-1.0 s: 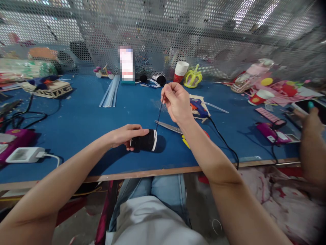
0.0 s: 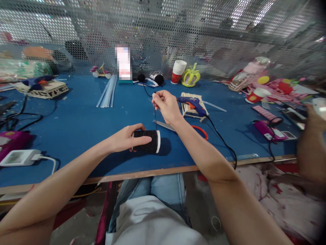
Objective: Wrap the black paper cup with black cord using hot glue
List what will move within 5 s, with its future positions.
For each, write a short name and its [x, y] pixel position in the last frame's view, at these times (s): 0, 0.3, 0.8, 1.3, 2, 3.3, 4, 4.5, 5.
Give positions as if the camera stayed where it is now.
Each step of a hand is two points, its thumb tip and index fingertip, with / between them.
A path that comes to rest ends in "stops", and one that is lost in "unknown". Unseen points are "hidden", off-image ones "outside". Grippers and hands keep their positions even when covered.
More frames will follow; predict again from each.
black cord-wrapped paper cup: [147, 142] [147, 139] [148, 136] [148, 133] [148, 131] [142, 122] [137, 118] stops
black cord: [155, 114] [155, 114] [154, 109] [152, 104] [150, 102] [148, 102] stops
left hand: [152, 138]/[147, 137] [151, 139]/[147, 134] [151, 142]/[148, 129] [152, 143]/[148, 126] [150, 142]/[148, 122] [146, 130]/[140, 115] [141, 120]/[135, 114] [143, 122]/[137, 113] [145, 128]/[137, 113]
right hand: [152, 93]/[155, 98] [152, 95]/[155, 100] [151, 98]/[154, 103] [150, 101]/[153, 106] [149, 105]/[152, 109] [149, 118]/[149, 117] [148, 115]/[149, 119] [149, 117]/[150, 122] [150, 120]/[150, 123]

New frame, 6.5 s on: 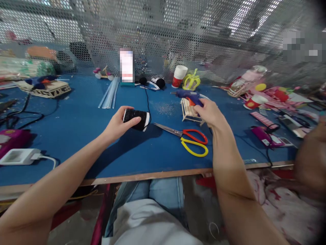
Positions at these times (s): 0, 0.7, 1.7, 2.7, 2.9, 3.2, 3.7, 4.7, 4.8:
blue hot glue gun: [192, 98] [176, 108] [170, 120] [174, 118] [174, 116] [175, 118] [175, 115] [172, 120] [173, 119]
left hand: [139, 119]/[135, 111] [139, 119]/[134, 111] [138, 118]/[133, 110] [141, 125]/[135, 110] [141, 128]/[136, 111] [141, 128]/[136, 112] [142, 129]/[137, 112] [140, 123]/[133, 111] [141, 124]/[134, 111]
right hand: [193, 108]/[193, 108] [172, 120]/[170, 122] [167, 128]/[166, 129] [170, 126]/[168, 125] [170, 123]/[169, 124] [171, 125]/[172, 127] [171, 123]/[171, 125] [169, 128]/[174, 132] [170, 127]/[173, 130]

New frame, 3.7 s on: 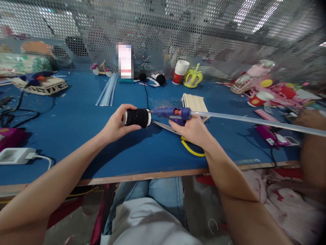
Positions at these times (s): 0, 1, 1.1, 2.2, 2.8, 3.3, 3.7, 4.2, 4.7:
black cord-wrapped paper cup: [138, 118] [135, 116] [136, 116] [137, 117] [139, 119] [140, 119] [141, 123] [143, 127] [145, 128]
black cord: [147, 100] [147, 100] [147, 100] [147, 100] [147, 100] [147, 100] [148, 105] [152, 103] [153, 104]
blue hot glue gun: [174, 113] [171, 119] [172, 117] [182, 101] [192, 99] [194, 103] stops
left hand: [140, 128]/[135, 110] [138, 121]/[131, 109] [139, 122]/[132, 109] [140, 125]/[134, 110] [141, 126]/[135, 112] [142, 129]/[136, 112] [143, 130]/[138, 115] [144, 134]/[141, 119] [146, 138]/[142, 119]
right hand: [170, 122]/[171, 123] [169, 126]/[173, 130] [169, 126]/[172, 128] [175, 111]/[179, 114] [190, 101]/[198, 105] [155, 110]/[158, 122] [157, 112]/[159, 114] stops

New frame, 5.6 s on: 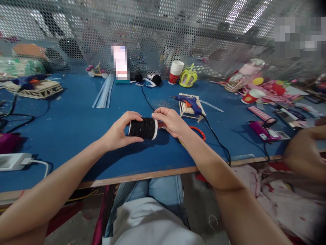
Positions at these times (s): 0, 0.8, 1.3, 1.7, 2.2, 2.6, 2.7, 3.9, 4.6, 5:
black cord-wrapped paper cup: [144, 128] [145, 127] [141, 130] [141, 130] [141, 129] [140, 129] [140, 129] [135, 124] stops
blue hot glue gun: [190, 102] [190, 102] [190, 102] [190, 102] [190, 102] [190, 102] [190, 102] [188, 100] [185, 99] [176, 101]
left hand: [142, 140]/[142, 122] [142, 139]/[142, 123] [145, 137]/[142, 121] [144, 139]/[142, 123] [146, 138]/[143, 120] [147, 134]/[142, 121] [146, 134]/[142, 122] [139, 130]/[137, 117] stops
right hand: [151, 115]/[155, 116] [152, 114]/[156, 115] [147, 121]/[151, 121] [149, 120]/[152, 120] [149, 120]/[152, 120] [146, 121]/[150, 122] [146, 122]/[149, 123] [193, 102]/[195, 103] [190, 102]/[190, 104] [174, 113]/[176, 113]

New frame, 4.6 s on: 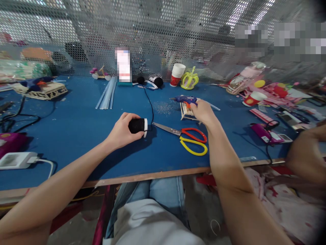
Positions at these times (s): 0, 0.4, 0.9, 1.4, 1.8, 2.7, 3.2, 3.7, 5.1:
blue hot glue gun: [187, 101] [178, 103] [170, 115] [167, 121] [166, 122] [167, 121] stops
right hand: [191, 104]/[192, 106] [176, 114]/[178, 114] [166, 124]/[172, 129] [166, 127]/[168, 130] [165, 129]/[172, 132] [166, 128]/[167, 128] [166, 128]/[167, 128] [166, 124]/[169, 128] [166, 125]/[169, 128]

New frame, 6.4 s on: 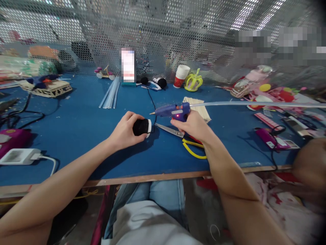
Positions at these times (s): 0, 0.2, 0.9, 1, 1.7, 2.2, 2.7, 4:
black cord-wrapped paper cup: [142, 127] [142, 127] [139, 125] [138, 122] [142, 127] [145, 131] stops
blue hot glue gun: [174, 111] [186, 100] [197, 105] stops
left hand: [144, 133]/[144, 120] [144, 133]/[144, 119] [144, 130]/[142, 117] [144, 128]/[141, 115] [148, 133]/[144, 120] [150, 139]/[149, 124] [151, 142]/[151, 124] [151, 138]/[148, 125]
right hand: [172, 121]/[177, 124] [182, 108]/[185, 110] [174, 110]/[175, 117] [158, 119]/[160, 131] [151, 117]/[155, 119] [151, 116]/[156, 120] [152, 117]/[158, 121] [151, 121]/[157, 124]

